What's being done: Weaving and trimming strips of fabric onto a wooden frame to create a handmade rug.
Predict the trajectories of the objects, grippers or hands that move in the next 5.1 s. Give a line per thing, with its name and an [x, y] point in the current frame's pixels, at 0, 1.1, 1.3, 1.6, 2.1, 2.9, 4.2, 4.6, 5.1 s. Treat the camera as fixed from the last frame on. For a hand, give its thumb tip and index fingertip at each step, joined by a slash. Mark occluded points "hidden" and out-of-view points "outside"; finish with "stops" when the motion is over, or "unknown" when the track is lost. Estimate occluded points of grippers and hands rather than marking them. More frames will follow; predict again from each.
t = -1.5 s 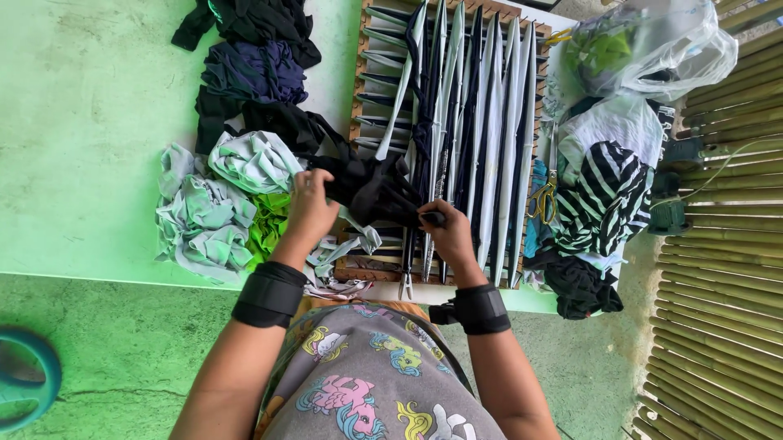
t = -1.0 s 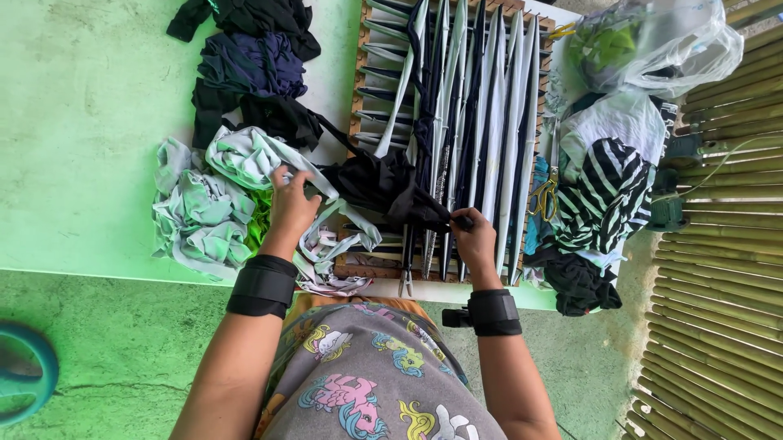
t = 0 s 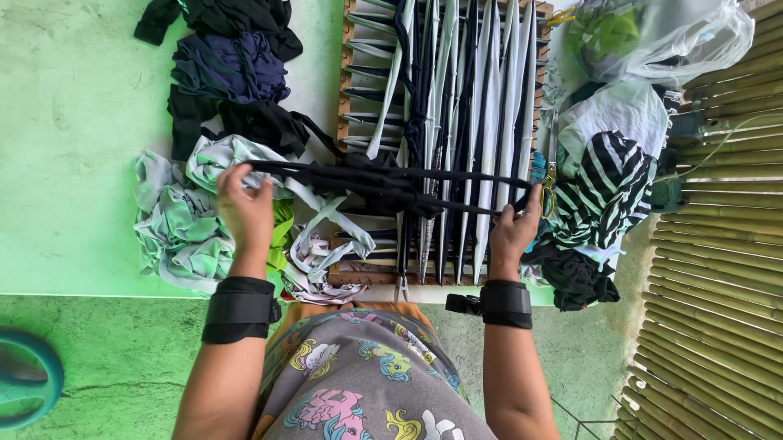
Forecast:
bundle of black fabric strips: [373, 186] [349, 181] [316, 174] [275, 139] [225, 113] stops
long black fabric strip: hidden [410, 184] [420, 181] [378, 141] [361, 133] [346, 147] [351, 153] [352, 181] [329, 178]
long navy fabric strip: [411, 86] [411, 86] [411, 86] [411, 86] [411, 86] [411, 86] [419, 108] [424, 106] [429, 107]
left hand: [270, 180]/[255, 169] [343, 193]/[338, 146] [349, 185]/[353, 175] [239, 121]/[223, 108] [349, 164]/[352, 130] [407, 164]/[418, 173] [422, 214]/[430, 201] [440, 249]/[437, 238] [408, 197]/[406, 195]
right hand: [507, 207]/[540, 184] [426, 161]/[430, 156] [461, 162]/[473, 146] [493, 162]/[503, 159] [432, 166]/[447, 142] [440, 174]/[445, 169] [435, 221]/[441, 217] [464, 195]/[418, 191] [420, 201]/[417, 194]

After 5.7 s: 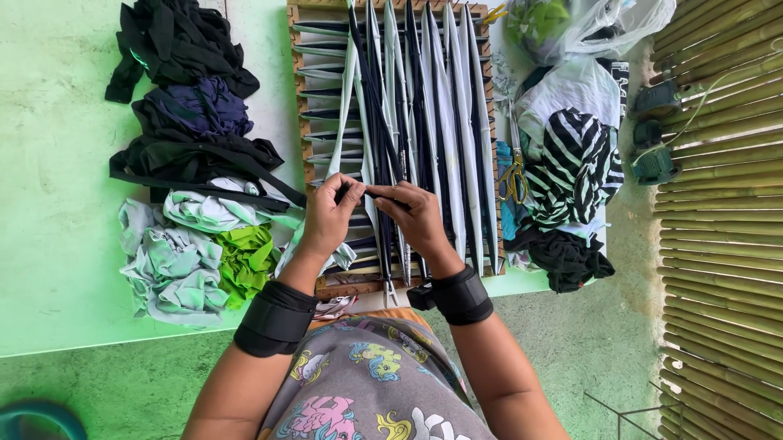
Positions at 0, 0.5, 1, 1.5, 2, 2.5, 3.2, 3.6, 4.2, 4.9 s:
long black fabric strip: [294, 197] [302, 196] [303, 191] [305, 181] [302, 183] [306, 181] [300, 184] stops
left hand: [363, 184]/[360, 192] [365, 202]/[358, 153] [377, 186]/[378, 192] [384, 179]/[383, 165] [375, 181]/[373, 180] [386, 188]/[382, 183] [370, 173]/[375, 174] [367, 169]/[370, 171] [379, 176]/[377, 168] [371, 177]/[371, 175]
right hand: [376, 203]/[371, 187] [386, 182]/[382, 185] [391, 183]/[389, 182] [386, 180]/[384, 180] [387, 177]/[389, 178] [389, 174]/[386, 177] [378, 181]/[380, 174] [375, 193]/[375, 186] [385, 177]/[383, 178] [381, 176]/[384, 177]

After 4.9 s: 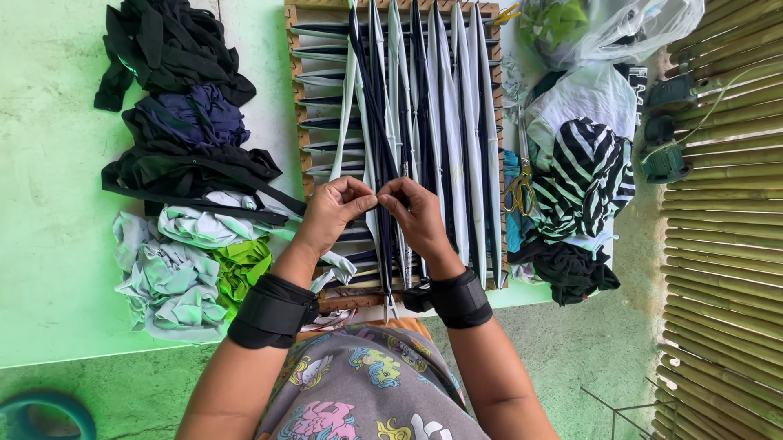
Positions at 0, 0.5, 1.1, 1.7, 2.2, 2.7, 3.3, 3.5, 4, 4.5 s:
left hand: [370, 197]/[370, 194] [374, 195]/[370, 195] [374, 186]/[369, 184] [369, 183]/[375, 190] [383, 193]/[382, 195] [378, 188]/[372, 190] [376, 180]/[369, 184] [380, 181]/[374, 186] [377, 209]/[362, 212] [374, 227]/[389, 208]
right hand: [381, 197]/[384, 197] [380, 197]/[378, 191] [379, 189]/[383, 186] [385, 190]/[382, 184] [390, 191]/[393, 189] [386, 195]/[389, 189] [383, 199]/[386, 197] [389, 188]/[380, 184] [383, 216]/[391, 228] [383, 209]/[392, 219]

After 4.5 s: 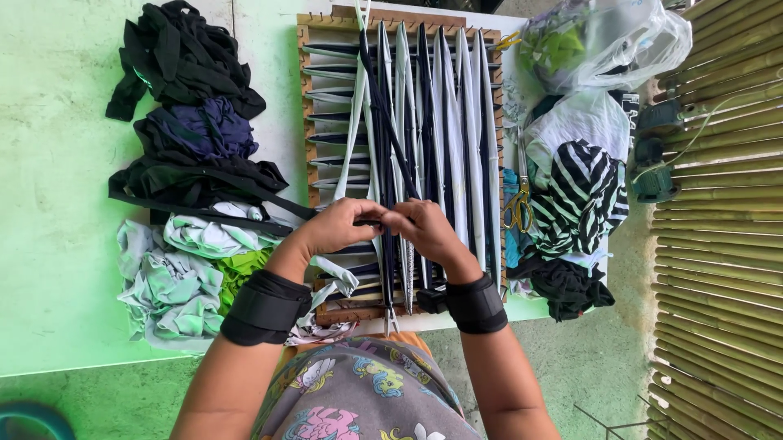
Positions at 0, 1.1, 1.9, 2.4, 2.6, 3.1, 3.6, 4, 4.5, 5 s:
long black fabric strip: [298, 210] [316, 207] [373, 222] [371, 208] [375, 207] [373, 208] [380, 220] [369, 225] [367, 221] [371, 218]
long navy fabric strip: [390, 128] [393, 136] [428, 136] [421, 122] [422, 122] [417, 122] [437, 130] [427, 137] [425, 125] [426, 121]
gold-handled scissors: [521, 196] [521, 196] [512, 218] [533, 235] [526, 230] [517, 230] [544, 199] [518, 191] [510, 232] [498, 230]
left hand: [376, 234]/[391, 216] [415, 208]/[402, 197] [502, 211]/[503, 203] [498, 194]/[494, 190] [499, 195]/[493, 189] [497, 195]/[493, 191] [498, 213]/[511, 198] [497, 226]/[503, 206] [493, 198]/[491, 197] [498, 196]/[494, 197]
right hand: [385, 217]/[393, 227] [482, 218]/[489, 211] [494, 235]/[501, 212] [506, 267]/[508, 225] [502, 262]/[507, 224] [501, 254]/[505, 225] [517, 226]/[522, 196] [497, 219]/[510, 192] [499, 258]/[503, 225] [490, 258]/[496, 229]

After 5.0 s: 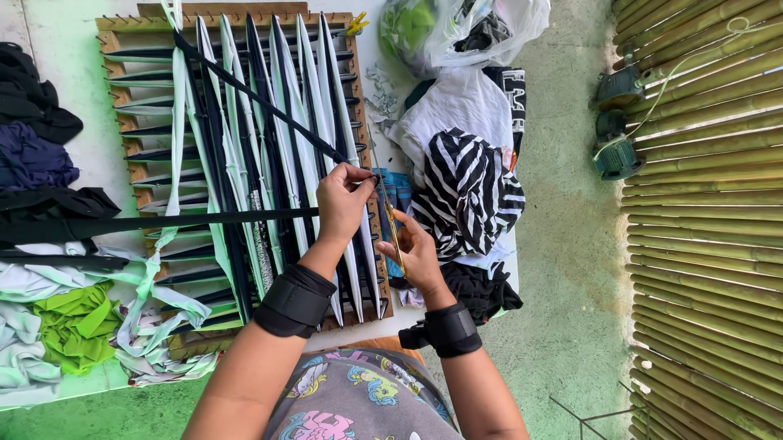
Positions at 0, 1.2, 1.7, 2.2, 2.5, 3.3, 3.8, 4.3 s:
long black fabric strip: [214, 218] [201, 274] outside [62, 275] [127, 296] [185, 328] [173, 354] [158, 358]
long navy fabric strip: [263, 101] [131, 165] outside [111, 178] [191, 200] [239, 272] [242, 289] [199, 283]
long white fabric strip: [176, 165] [176, 165] [172, 199] [196, 211] [207, 257] [255, 332] [262, 327] [267, 327]
gold-handled scissors: [389, 214] [440, 194] stops
left hand: [373, 177]/[370, 179] [113, 275]/[125, 283] outside [145, 299]/[145, 292] [220, 313]/[221, 304] [265, 390]/[265, 380] [254, 380]/[260, 367] [229, 358]/[225, 364]
right hand: [376, 246]/[391, 213] [316, 231]/[317, 222] [178, 264]/[159, 228] [221, 276]/[234, 252] [244, 344]/[245, 344] [290, 397]/[286, 394] [282, 389]/[286, 389] [304, 390]/[304, 372]

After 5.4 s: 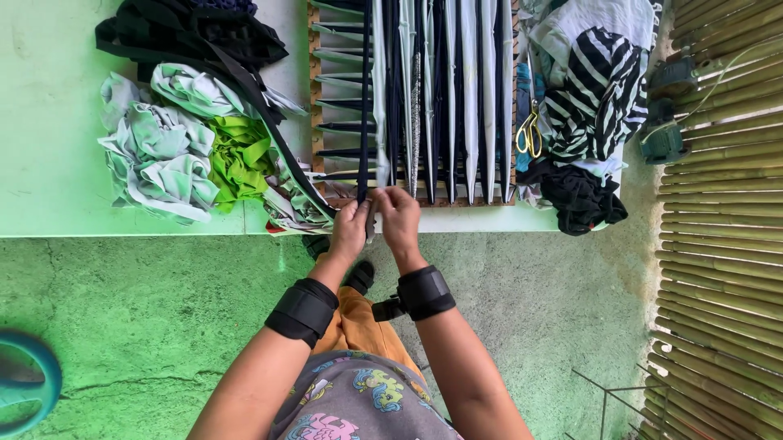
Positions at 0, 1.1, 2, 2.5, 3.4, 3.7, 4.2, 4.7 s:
long navy fabric strip: [365, 104] [380, 111] [371, 119] [372, 121] [375, 109] [372, 102] [373, 97] [373, 94]
white clothespin: [393, 211] [393, 211] [393, 211] [393, 211] hidden hidden [395, 218] [378, 226]
left hand: [365, 200]/[376, 209] [376, 228]/[380, 225] [371, 216]/[372, 222] [380, 212]/[369, 218] [359, 215]/[358, 216] [357, 196]/[357, 190] [364, 192]/[358, 195] [365, 191]/[357, 192]
right hand: [379, 190]/[374, 194] [383, 206]/[391, 204] [387, 224]/[395, 234] [374, 264]/[382, 268] [375, 207]/[370, 202] [375, 208]/[372, 201] [382, 225]/[403, 229] [371, 232]/[386, 233]

